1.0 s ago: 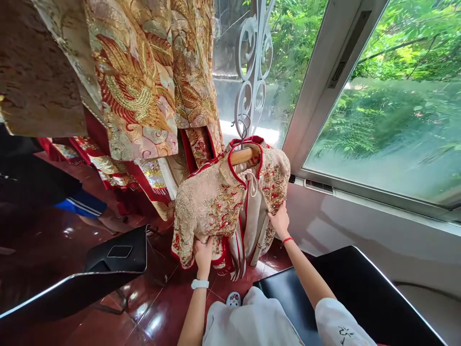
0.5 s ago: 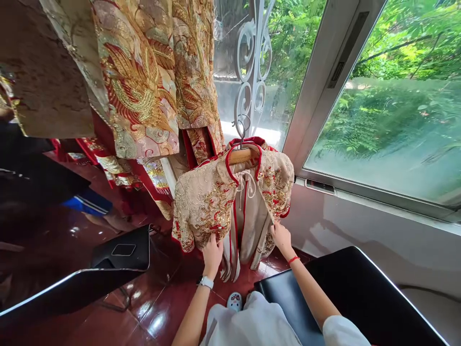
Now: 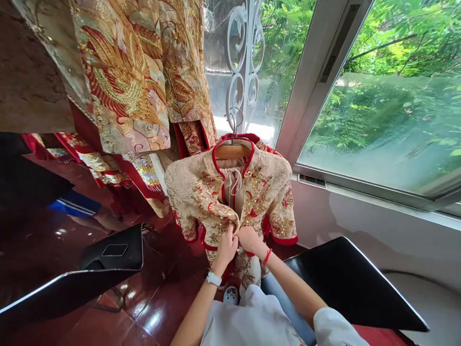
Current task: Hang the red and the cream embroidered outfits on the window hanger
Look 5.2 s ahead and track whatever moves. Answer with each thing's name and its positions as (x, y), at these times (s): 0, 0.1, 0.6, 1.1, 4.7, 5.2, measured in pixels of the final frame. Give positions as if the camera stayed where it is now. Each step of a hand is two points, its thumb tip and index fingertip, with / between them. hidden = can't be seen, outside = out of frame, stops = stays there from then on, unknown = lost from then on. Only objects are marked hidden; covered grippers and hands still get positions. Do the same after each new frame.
left hand: (232, 237)/(234, 228) (232, 235)/(234, 223) (237, 226)/(238, 229) (237, 227)/(238, 236) (231, 241)/(225, 244) (229, 262)/(225, 259)
right hand: (240, 239)/(241, 243) (240, 239)/(240, 241) (240, 240)/(239, 243) (226, 176)/(225, 178) unknown

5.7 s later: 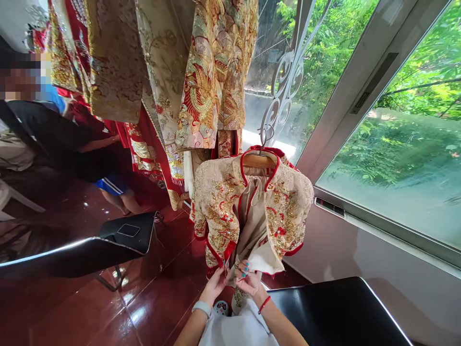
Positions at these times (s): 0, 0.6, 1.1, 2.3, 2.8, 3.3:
right hand: (243, 266)/(244, 264) (248, 268)/(249, 262) (247, 268)/(248, 261) (259, 264)/(258, 261) (260, 262)/(262, 258) (247, 265)/(248, 261)

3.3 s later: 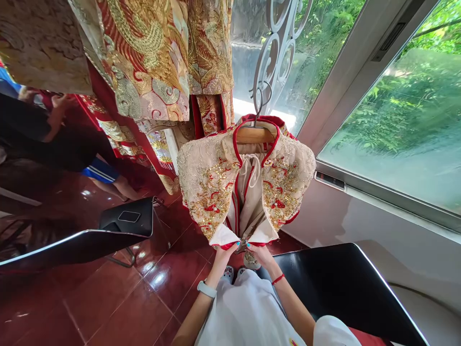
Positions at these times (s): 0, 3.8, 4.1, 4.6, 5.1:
right hand: (247, 246)/(247, 242) (239, 237)/(240, 237) stops

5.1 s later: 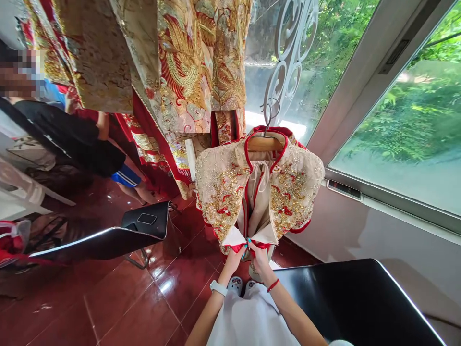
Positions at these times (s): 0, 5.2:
left hand: (248, 244)/(247, 243) (246, 244)/(241, 255)
right hand: (247, 240)/(248, 243) (252, 247)/(255, 250)

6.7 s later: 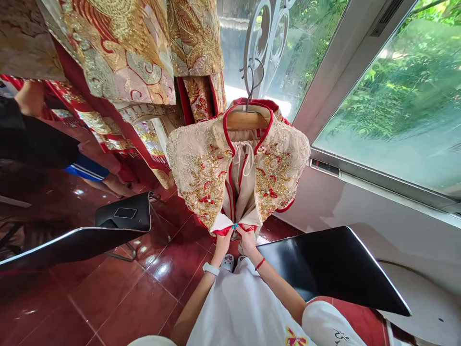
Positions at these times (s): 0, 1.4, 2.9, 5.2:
left hand: (233, 227)/(232, 224) (235, 232)/(226, 243) (236, 231)/(234, 235) (233, 229)/(231, 227)
right hand: (235, 226)/(236, 227) (234, 235)/(236, 239) (239, 231)/(242, 236) (237, 228)/(239, 228)

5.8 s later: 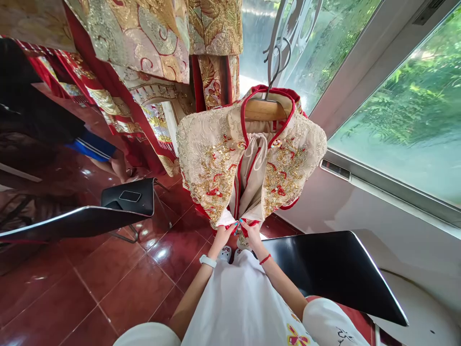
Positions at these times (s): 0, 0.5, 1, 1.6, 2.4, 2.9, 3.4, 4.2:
right hand: (239, 220)/(241, 224) (238, 219)/(241, 226) (238, 226)/(237, 227) (240, 226)/(243, 234) (240, 230)/(242, 239) (237, 230)/(242, 238) (246, 230)/(249, 238) (242, 240)/(244, 243)

